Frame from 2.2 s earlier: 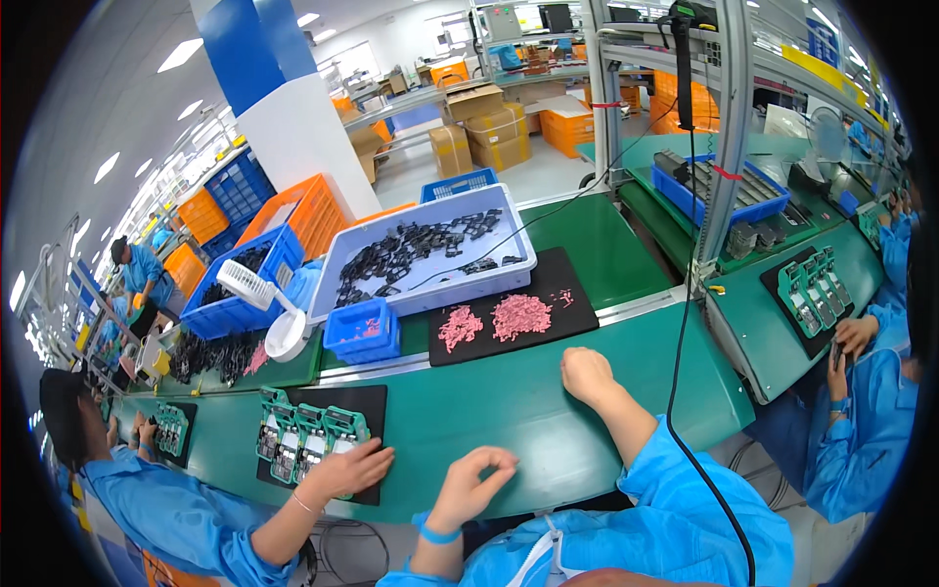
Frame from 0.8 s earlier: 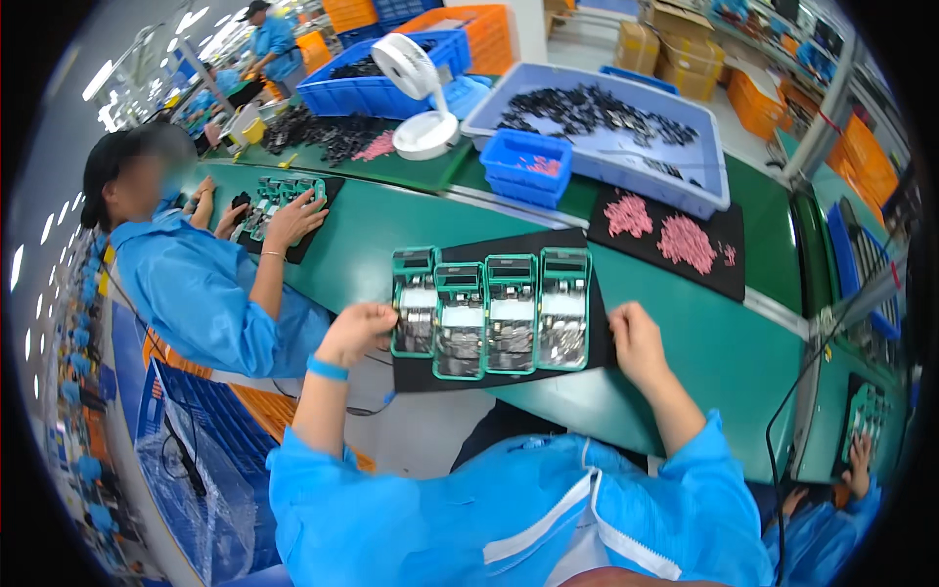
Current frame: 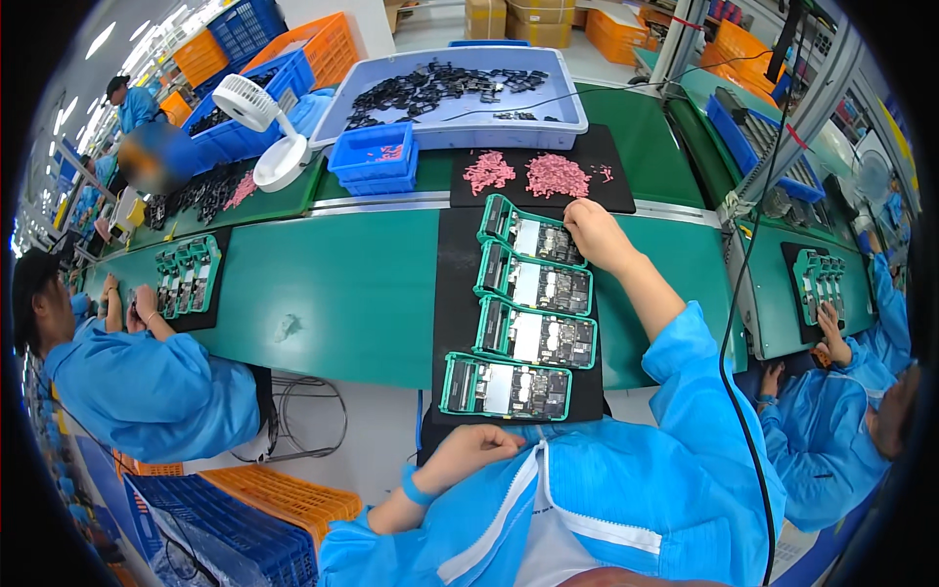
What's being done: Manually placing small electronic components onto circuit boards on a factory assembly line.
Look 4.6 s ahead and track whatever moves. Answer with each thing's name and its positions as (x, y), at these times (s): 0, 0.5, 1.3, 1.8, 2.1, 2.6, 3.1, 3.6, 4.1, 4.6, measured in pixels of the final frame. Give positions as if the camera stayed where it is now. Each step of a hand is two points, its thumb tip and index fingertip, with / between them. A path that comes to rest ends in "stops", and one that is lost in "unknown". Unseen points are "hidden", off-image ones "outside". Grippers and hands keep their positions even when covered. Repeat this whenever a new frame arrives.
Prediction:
left hand: (512, 449)/(515, 447) (417, 414)/(415, 405) (559, 271)/(556, 270) (565, 283)/(559, 282) (555, 291)/(551, 289) (458, 200)/(459, 198) (476, 198)/(473, 196) (516, 198)/(514, 197) (533, 252)/(531, 250) (542, 272)/(542, 271)
right hand: (571, 225)/(570, 222) (579, 237)/(573, 230) (578, 250)/(569, 234) (576, 251)/(568, 233) (561, 225)/(554, 220) (504, 189)/(503, 185) (519, 194)/(521, 188) (567, 252)/(569, 252) (561, 252)/(567, 250) (580, 265)/(560, 254)

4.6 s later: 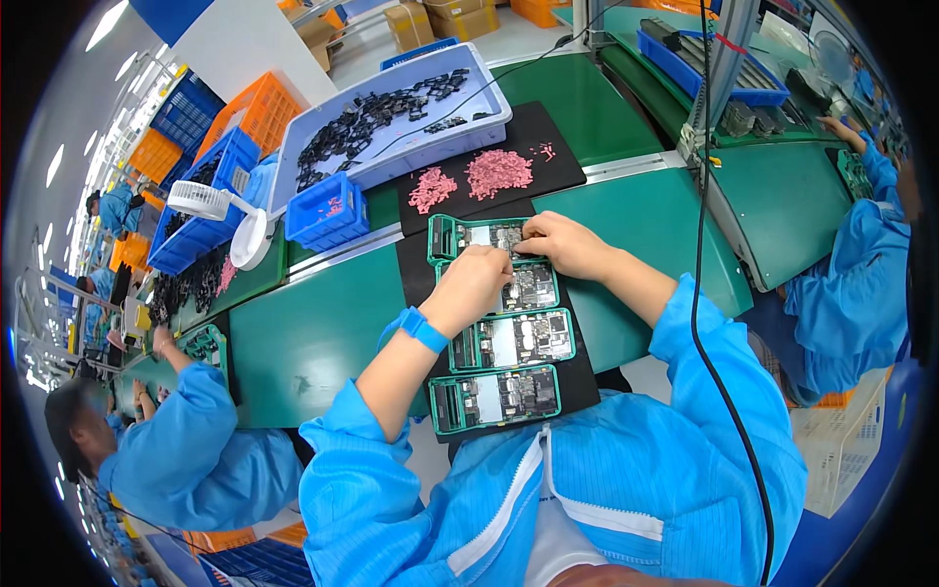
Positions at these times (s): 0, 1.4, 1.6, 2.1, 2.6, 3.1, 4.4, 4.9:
black tray of four green circuit board housings: (496, 320) (496, 320) (496, 320) (496, 320) (496, 320) (499, 319) (703, 267) (641, 285)
left hand: (503, 274)/(503, 273) (512, 305)/(525, 299) (508, 306)/(527, 296) (440, 274)/(446, 263) (390, 295)/(389, 291) (390, 293)/(391, 290) (348, 312)/(348, 307) (351, 310)/(350, 307)
right hand: (545, 252)/(521, 249) (542, 248)/(524, 239) (541, 248)/(523, 239) (548, 253)/(525, 249) (559, 213)/(546, 206) (534, 231)/(551, 227) (794, 291)/(793, 287) (713, 262)/(729, 249)

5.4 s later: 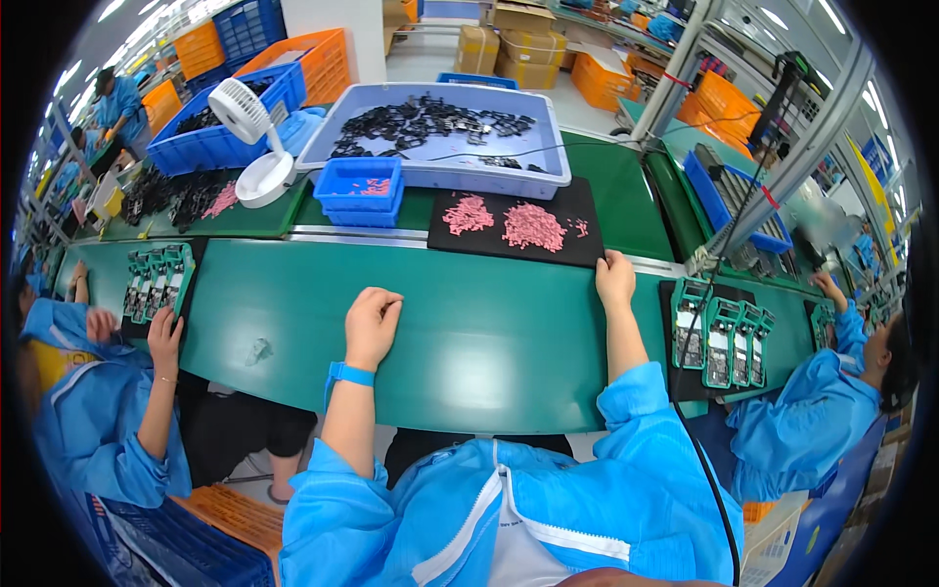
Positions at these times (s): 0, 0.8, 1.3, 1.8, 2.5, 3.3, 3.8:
orange plastic crate with black parts: (238, 521) (238, 521) (238, 521) (238, 521) (238, 521) outside outside
left hand: (396, 302)/(397, 300) (401, 339)/(396, 329) (387, 378)/(368, 368) (328, 486)/(308, 480) outside (300, 584)/(301, 585) outside
right hand: (600, 259)/(606, 253) (608, 251)/(614, 244) (544, 256)/(542, 243) (391, 404)/(382, 399) (254, 434)/(253, 431) outside outside

